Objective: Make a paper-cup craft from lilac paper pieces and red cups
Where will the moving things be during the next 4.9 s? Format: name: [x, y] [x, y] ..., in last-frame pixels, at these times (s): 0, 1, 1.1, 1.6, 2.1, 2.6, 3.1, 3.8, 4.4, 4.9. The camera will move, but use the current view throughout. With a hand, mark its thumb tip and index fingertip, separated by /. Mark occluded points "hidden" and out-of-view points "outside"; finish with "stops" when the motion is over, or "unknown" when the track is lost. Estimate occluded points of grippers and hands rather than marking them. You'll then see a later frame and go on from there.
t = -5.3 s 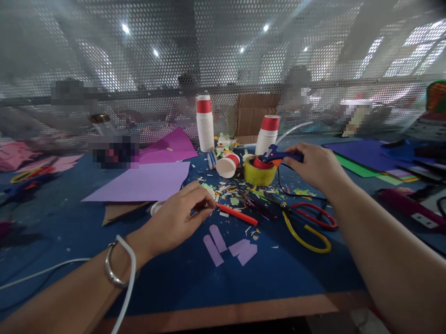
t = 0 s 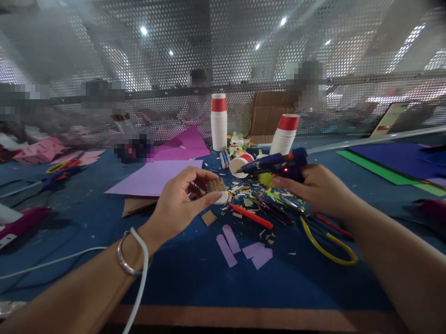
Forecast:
blue hot glue gun: [284, 165] [294, 156] [295, 155] [293, 155] [294, 154] [302, 163] stops
small brown cardboard square: [217, 186] [219, 188] [220, 190] [221, 193] [222, 194] [224, 195] [221, 191] [220, 194] [228, 204] [230, 206]
lilac paper strip with rounded end: [231, 238] [231, 238] [231, 238] [231, 238] [231, 238] [231, 238] [231, 238] [239, 213] [239, 203] [240, 205]
left hand: [223, 194]/[215, 180] [225, 197]/[220, 183] [225, 199]/[221, 184] [227, 202]/[224, 188] [227, 203]/[225, 190] [228, 204]/[225, 189] [225, 201]/[223, 186] [228, 204]/[221, 190] [237, 216]/[230, 200] [243, 219]/[230, 201]

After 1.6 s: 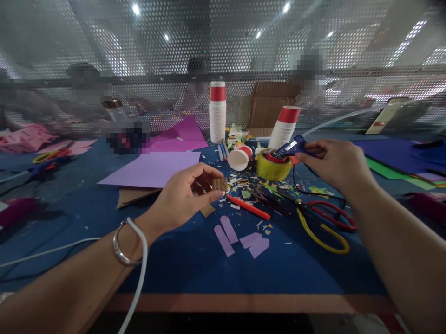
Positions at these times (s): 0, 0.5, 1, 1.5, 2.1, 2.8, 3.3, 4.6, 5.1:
blue hot glue gun: [292, 148] [293, 146] [302, 154] stops
small brown cardboard square: [220, 184] [220, 185] [222, 186] [219, 182] [218, 185] [226, 195] [228, 197] hidden hidden
lilac paper strip with rounded end: [229, 229] [229, 229] [229, 229] [229, 229] [238, 204] [238, 194] [239, 196] [245, 194] [239, 182]
left hand: [225, 193]/[222, 179] [225, 194]/[223, 181] [226, 195]/[223, 181] [223, 192]/[221, 177] [227, 195]/[219, 181] [235, 207]/[229, 191] [241, 210]/[228, 192] [238, 204]/[228, 195] [235, 191]/[224, 187]
right hand: [297, 155]/[302, 152] [298, 153]/[303, 149] [260, 179]/[259, 178] [234, 234]/[226, 223] [240, 197]/[247, 195] [238, 192]/[252, 188] [237, 191]/[251, 190] [234, 199]/[242, 194] [236, 199]/[239, 191]

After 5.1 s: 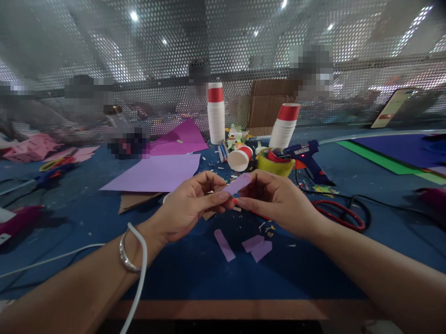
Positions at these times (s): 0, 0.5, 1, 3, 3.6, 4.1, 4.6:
blue hot glue gun: [304, 152] [304, 152] [304, 152] [304, 152] [323, 131] [283, 166] [271, 177]
lilac paper strip with rounded end: [238, 185] [243, 191] [244, 189] [207, 172] [208, 172] [202, 173] [206, 177]
left hand: [233, 194]/[223, 190] [238, 202]/[230, 194] [242, 206]/[240, 193] [221, 182]/[221, 184] [222, 185]/[223, 184] [217, 182]/[220, 185] [221, 187]/[224, 192]
right hand: [235, 202]/[238, 193] [234, 216]/[237, 206] [241, 211]/[245, 203] [293, 163]/[313, 170] [301, 149]/[314, 157] [275, 183]/[277, 187] [269, 191]/[275, 196]

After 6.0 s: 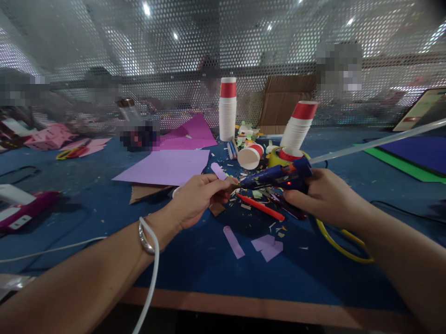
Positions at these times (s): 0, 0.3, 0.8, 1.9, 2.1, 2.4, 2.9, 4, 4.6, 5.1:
blue hot glue gun: [285, 176] [285, 176] [286, 175] [332, 141] [315, 143] [314, 145] [323, 154] stops
small brown cardboard square: [231, 184] [231, 184] [231, 180] [231, 179] [230, 178] [229, 177] [230, 177] [241, 187] [242, 189] hidden
lilac paper strip with rounded end: [218, 172] [218, 171] [218, 170] [214, 167] [214, 168] [214, 167] [215, 168] [225, 177] [224, 185] [225, 187]
short pointed lilac paper piece: [262, 242] [262, 242] [262, 242] [262, 242] [262, 242] [262, 242] [262, 242] [251, 194] [251, 196] [252, 198]
left hand: [235, 181]/[234, 188] [234, 181]/[235, 187] [233, 181]/[231, 190] [232, 179]/[227, 187] [233, 178]/[228, 186] [232, 178]/[228, 183] [234, 178]/[230, 183] [246, 191]/[246, 189] [253, 198]/[250, 194] [254, 200]/[250, 199]
right hand: [285, 189]/[310, 200] [284, 190]/[306, 198] [285, 189]/[310, 197] [318, 155]/[336, 163] [316, 151]/[321, 151] [323, 147]/[328, 139] [263, 240]/[262, 230] [249, 199]/[258, 200] [250, 200]/[259, 201] [249, 203]/[259, 203]

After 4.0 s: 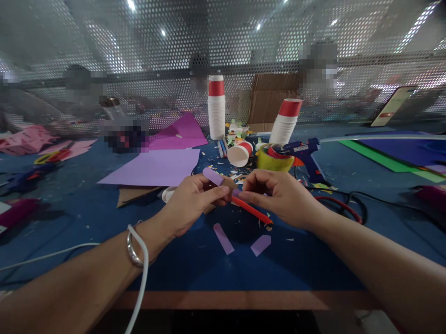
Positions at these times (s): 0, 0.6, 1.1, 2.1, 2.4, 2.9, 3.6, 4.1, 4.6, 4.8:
small brown cardboard square: [229, 186] [229, 188] hidden hidden hidden hidden hidden [239, 188] [238, 192] [237, 194]
lilac paper strip with rounded end: [213, 176] [212, 185] [212, 186] [202, 176] [187, 164] [211, 183] [215, 185] [217, 186] [215, 191] [215, 194]
short pointed lilac paper piece: [238, 192] [238, 194] [239, 195] [236, 195] [220, 170] hidden hidden [253, 191] stops
left hand: [233, 189]/[234, 187] [240, 196]/[237, 192] [240, 198]/[237, 197] [228, 191]/[226, 188] [213, 171]/[210, 168] [240, 197]/[228, 187] [238, 187]/[226, 177] [236, 196]/[227, 175] [234, 193]/[226, 180] [233, 195]/[228, 185]
right hand: [237, 197]/[246, 197] [237, 197]/[246, 198] [236, 201]/[246, 200] [246, 192]/[239, 195] [244, 185]/[254, 199] [238, 192]/[237, 194] [243, 194]/[238, 193] [240, 195]/[239, 185] [239, 199]/[236, 188] [239, 200]/[235, 191]

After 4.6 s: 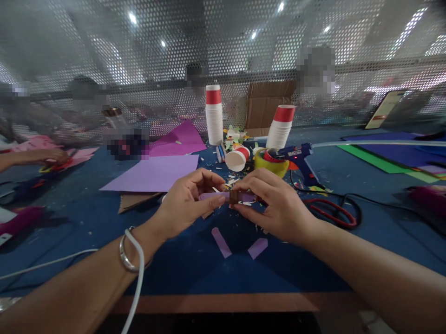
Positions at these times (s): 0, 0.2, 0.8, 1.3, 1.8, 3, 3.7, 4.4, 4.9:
small brown cardboard square: [235, 197] [234, 199] [232, 203] [246, 184] hidden [234, 189] [234, 193] [230, 193] [230, 190]
lilac paper strip with rounded end: [213, 197] [213, 199] [222, 186] [229, 177] [231, 173] [217, 184] [218, 187] [212, 186] [213, 183]
short pointed lilac paper piece: [247, 198] [247, 199] [244, 201] [257, 187] hidden hidden hidden [237, 199] [235, 197]
white paper cup-bottom disc: [214, 190] [214, 190] [214, 190] [214, 190] [216, 189] [224, 188] [229, 195] stops
left hand: [230, 197]/[223, 186] [230, 200]/[225, 190] [232, 205]/[226, 197] [202, 172]/[203, 172] [212, 195]/[213, 194] [231, 199]/[214, 169] [235, 198]/[219, 163] [231, 193]/[218, 172] [234, 197]/[230, 178]
right hand: [236, 203]/[232, 193] [236, 205]/[232, 196] [236, 208]/[232, 200] [244, 189]/[246, 185] [244, 186]/[248, 183] [239, 194]/[239, 184] [234, 198]/[234, 188] stops

